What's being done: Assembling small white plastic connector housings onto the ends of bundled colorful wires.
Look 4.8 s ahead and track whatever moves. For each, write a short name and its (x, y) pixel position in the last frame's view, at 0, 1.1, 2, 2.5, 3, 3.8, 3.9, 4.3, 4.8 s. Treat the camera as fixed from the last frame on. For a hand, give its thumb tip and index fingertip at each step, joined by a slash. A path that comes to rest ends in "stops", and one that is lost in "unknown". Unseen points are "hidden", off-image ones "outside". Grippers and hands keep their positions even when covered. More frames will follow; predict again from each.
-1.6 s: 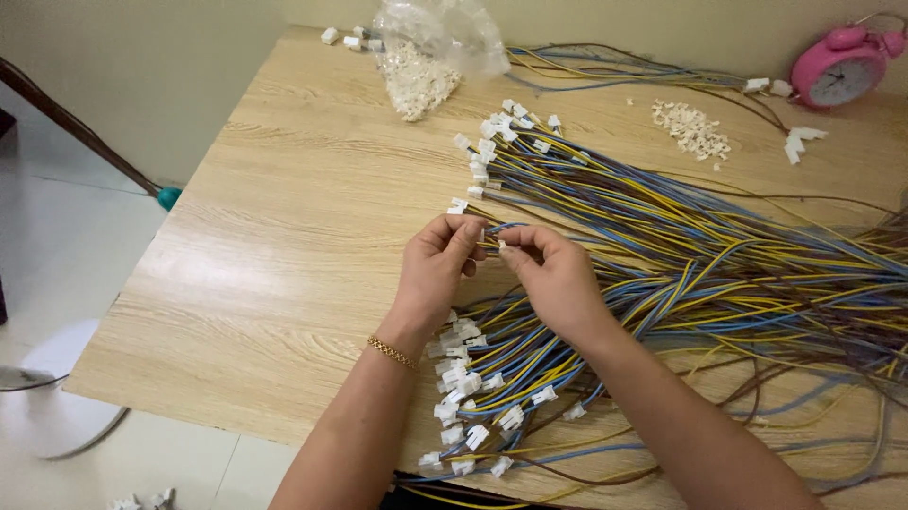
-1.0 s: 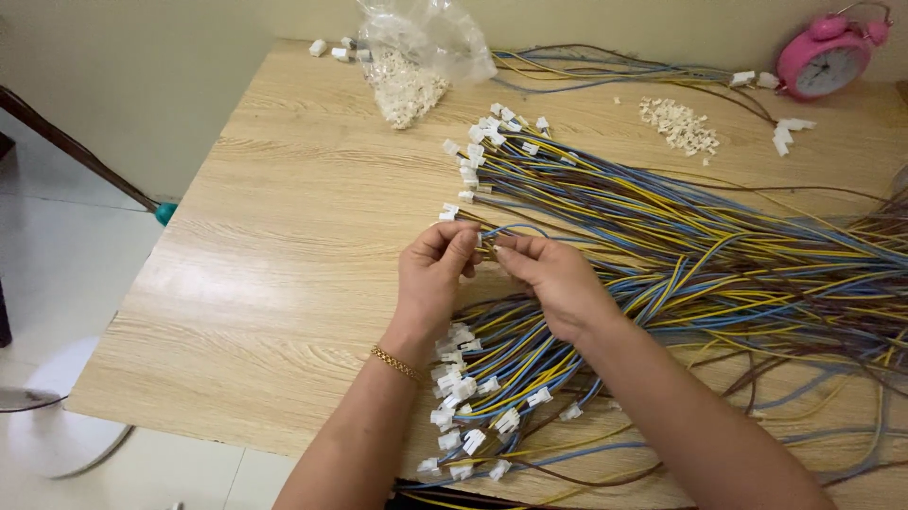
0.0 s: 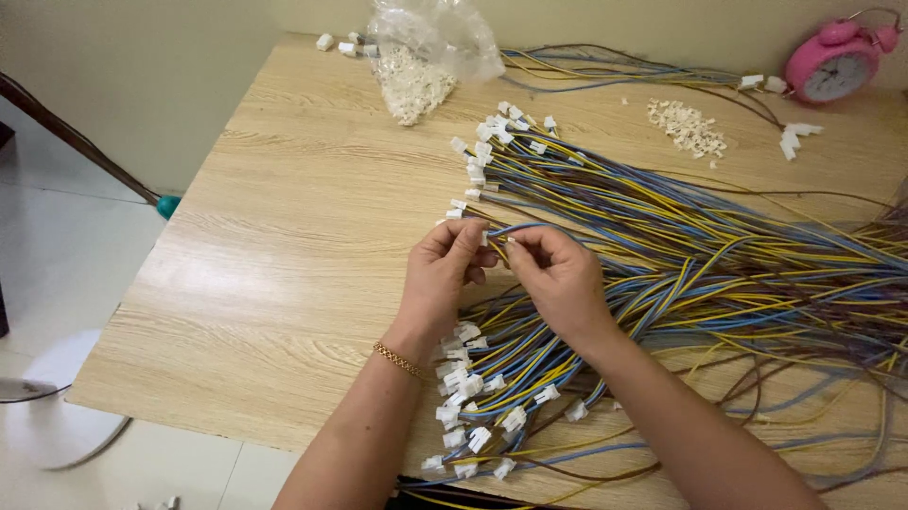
white connector with colored wires: (484, 238) (487, 234) (500, 243) (503, 244) (495, 245) (482, 242) (477, 241) (472, 230) (476, 236)
left hand: (474, 229)/(485, 229) (476, 235)/(483, 224) (492, 245)/(494, 230) (494, 249)/(498, 237) (488, 252)/(490, 241) (468, 248)/(470, 239) (465, 246)/(469, 237) (460, 231)/(467, 222) (467, 237)/(469, 225)
right hand: (512, 247)/(510, 243) (516, 245)/(514, 233) (517, 246)/(505, 247) (512, 247)/(498, 246) (506, 248)/(495, 259) (703, 176)/(729, 180) (703, 177)/(728, 181) (538, 244)/(534, 240) (498, 245)/(487, 246)

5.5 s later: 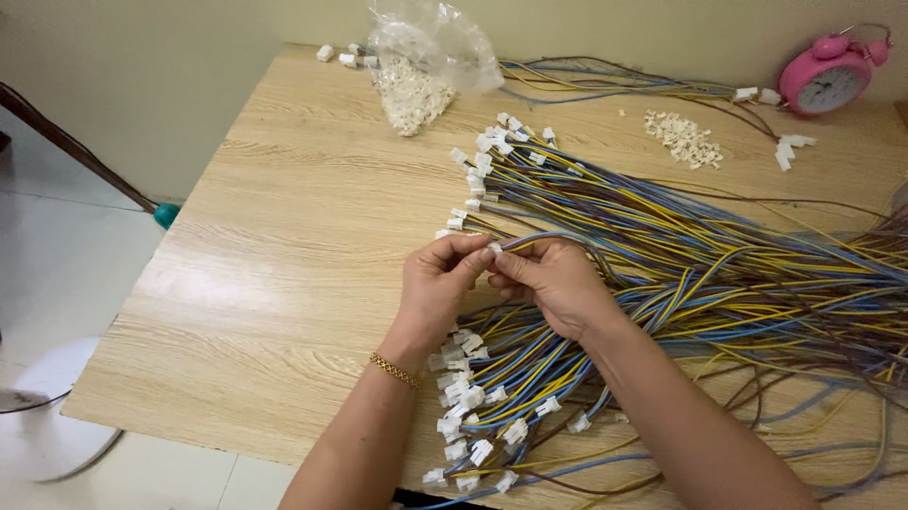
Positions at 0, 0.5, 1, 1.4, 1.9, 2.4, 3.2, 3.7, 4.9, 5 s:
white connector with colored wires: (495, 249) (490, 247) (498, 252) (492, 251) (462, 247) hidden hidden hidden hidden hidden
left hand: (487, 253)/(488, 243) (480, 247)/(484, 235) (489, 256)/(493, 247) (484, 254)/(490, 243) (461, 250)/(463, 259) (472, 280)/(468, 260) (472, 274)/(461, 266) (473, 261)/(479, 243) stops
right hand: (503, 254)/(493, 256) (505, 256)/(490, 259) (509, 256)/(499, 260) (509, 281)/(504, 289) (520, 310)/(517, 302) (714, 178)/(715, 169) (708, 167)/(708, 186) (548, 240)/(537, 232) (502, 275)/(496, 262) (503, 272)/(497, 263)

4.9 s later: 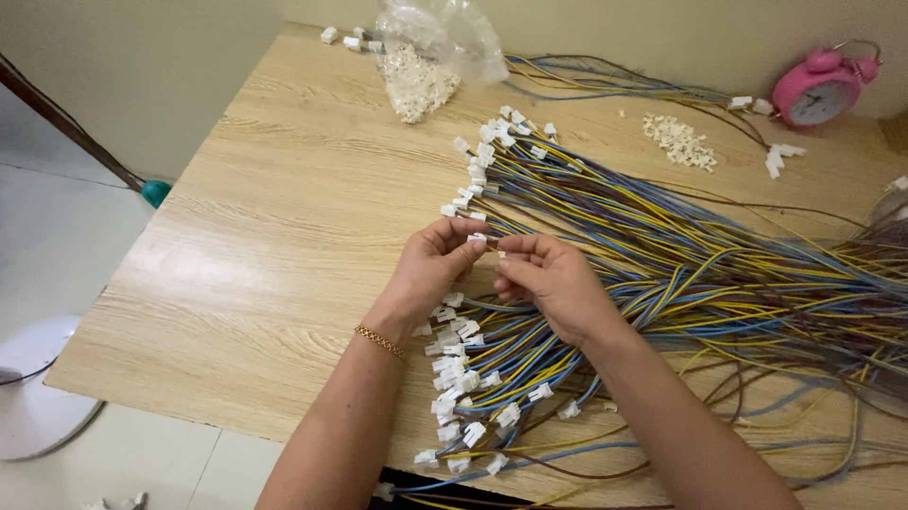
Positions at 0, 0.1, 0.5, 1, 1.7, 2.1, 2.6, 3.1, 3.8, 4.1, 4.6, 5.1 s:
white connector with colored wires: (477, 241) (478, 238) (488, 242) (493, 243) (494, 241) (493, 245) (464, 221) hidden hidden hidden hidden hidden
white connector with colored wires: hidden hidden hidden hidden hidden hidden hidden (472, 246) (469, 250) (480, 238) (488, 247) (497, 253)
tiny white plastic clip: hidden hidden hidden hidden hidden hidden hidden hidden (535, 213) (486, 270) (495, 254) hidden
left hand: (480, 243)/(486, 230) (481, 242)/(485, 228) (485, 247)/(488, 237) (490, 245)/(493, 236) (484, 244)/(492, 234) (488, 250)/(493, 242) (476, 248)/(478, 248) (440, 226)/(441, 222) (469, 258)/(466, 246) (475, 243)/(475, 233) (479, 250)/(485, 237) (493, 259)/(500, 248)
right hand: (506, 261)/(500, 248) (506, 258)/(500, 250) (510, 248)/(504, 246) (506, 251)/(503, 249) (512, 244)/(501, 245) (505, 247)/(496, 254) (620, 139)/(612, 154) (617, 128)/(633, 134) (546, 215)/(534, 208) (492, 279)/(484, 271) (507, 257)/(498, 257) (507, 258)/(500, 256)

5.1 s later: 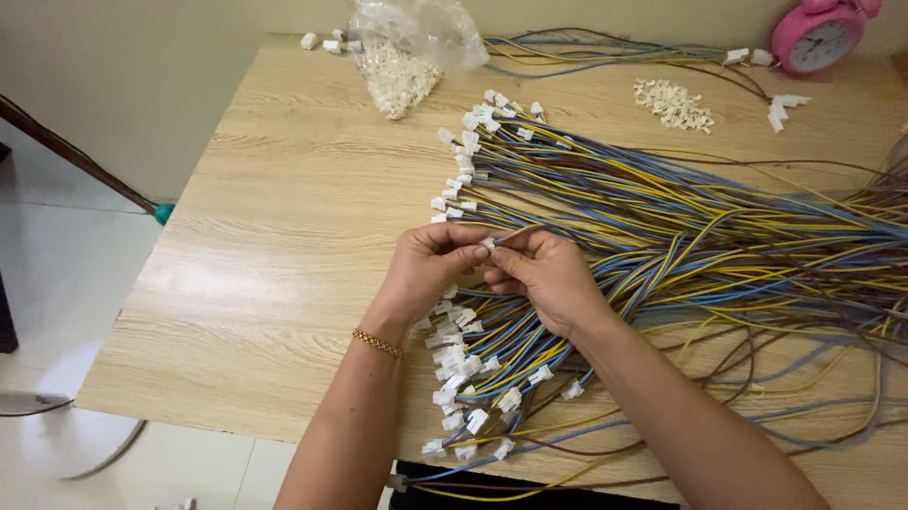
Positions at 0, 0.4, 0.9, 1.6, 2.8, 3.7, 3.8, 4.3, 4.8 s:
white connector with colored wires: (488, 244) (486, 244) (484, 257) (440, 222) hidden hidden hidden hidden hidden
left hand: (483, 250)/(490, 238) (477, 249)/(482, 234) (477, 257)/(480, 242) (435, 236)/(425, 226) (431, 222)/(441, 212) (441, 225)/(449, 209) (441, 226)/(450, 210) stops
right hand: (498, 247)/(492, 246) (503, 247)/(494, 253) (500, 252)/(492, 259) (525, 263)/(524, 253) (623, 103)/(635, 107) (480, 242)/(484, 237) (475, 247)/(480, 249) (482, 219)/(477, 207) (473, 237)/(465, 230)

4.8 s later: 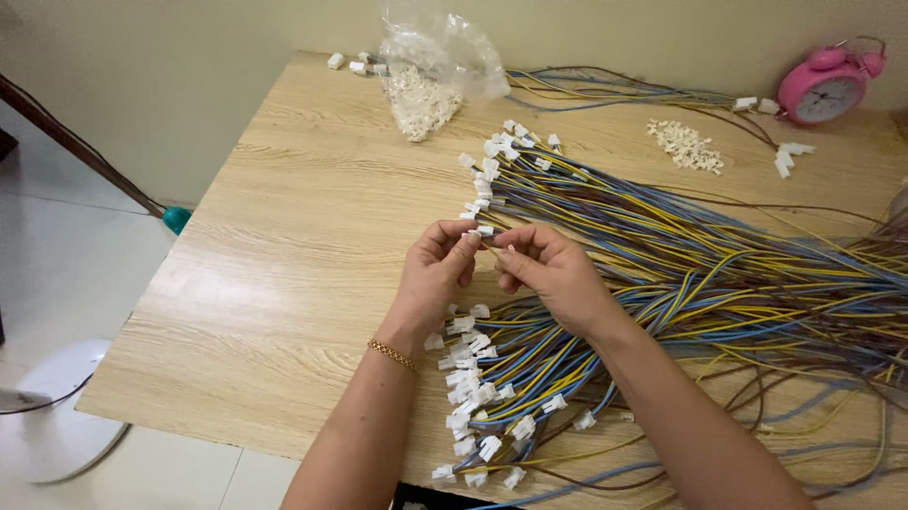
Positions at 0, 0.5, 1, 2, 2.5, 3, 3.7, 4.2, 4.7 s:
white connector with colored wires: (472, 235) (472, 234) (488, 237) (494, 243) (496, 246) (501, 257) (498, 260) (468, 250) (469, 244)
left hand: (474, 236)/(476, 229) (474, 235)/(476, 227) (484, 244)/(485, 233) (490, 250)/(495, 235) (491, 251)/(496, 234) (497, 262)/(502, 249) (489, 267)/(494, 252) (465, 254)/(469, 243) (463, 248)/(466, 238)
right hand: (508, 253)/(499, 245) (509, 255)/(490, 245) (509, 251)/(504, 249) (512, 247)/(500, 243) (512, 249)/(506, 249) (509, 261)/(506, 262) (514, 257)/(512, 262) (676, 180)/(683, 177) (630, 160)/(629, 159)

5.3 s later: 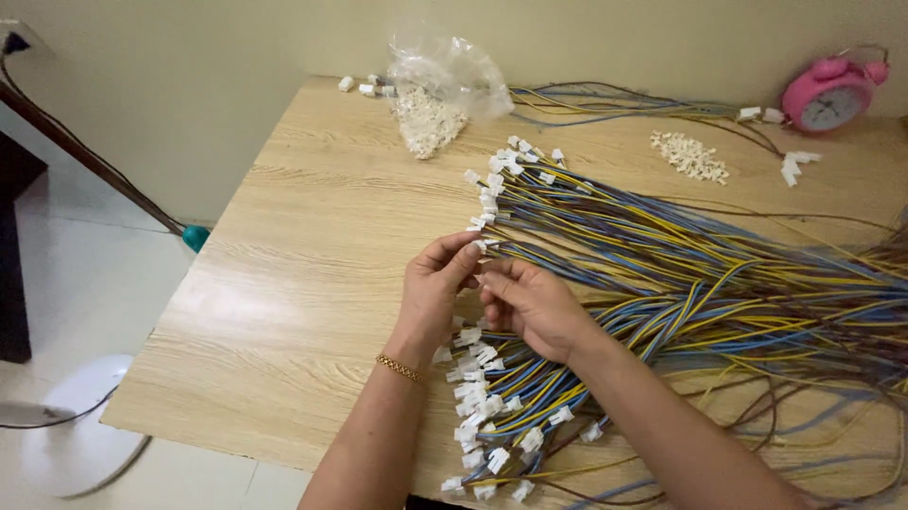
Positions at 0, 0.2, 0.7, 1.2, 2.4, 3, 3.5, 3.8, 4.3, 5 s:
white connector with colored wires: (480, 248) (483, 250) (487, 251) (492, 252) (496, 259) (480, 269) (477, 251) hidden hidden hidden
left hand: (473, 250)/(477, 238) (475, 252)/(479, 239) (481, 256)/(483, 241) (485, 259)/(487, 246) (489, 263)/(493, 250) (472, 266)/(478, 259) (471, 260)/(469, 245) (481, 270)/(471, 260) (479, 265)/(480, 255) (461, 258)/(471, 236)
right hand: (491, 277)/(484, 275) (503, 266)/(492, 270) (493, 279)/(485, 270) (504, 262)/(500, 259) (505, 263)/(501, 264) (544, 252)/(539, 243) (537, 291)/(535, 283) (742, 182)/(740, 178) (706, 200)/(721, 203) (742, 166)/(739, 168)

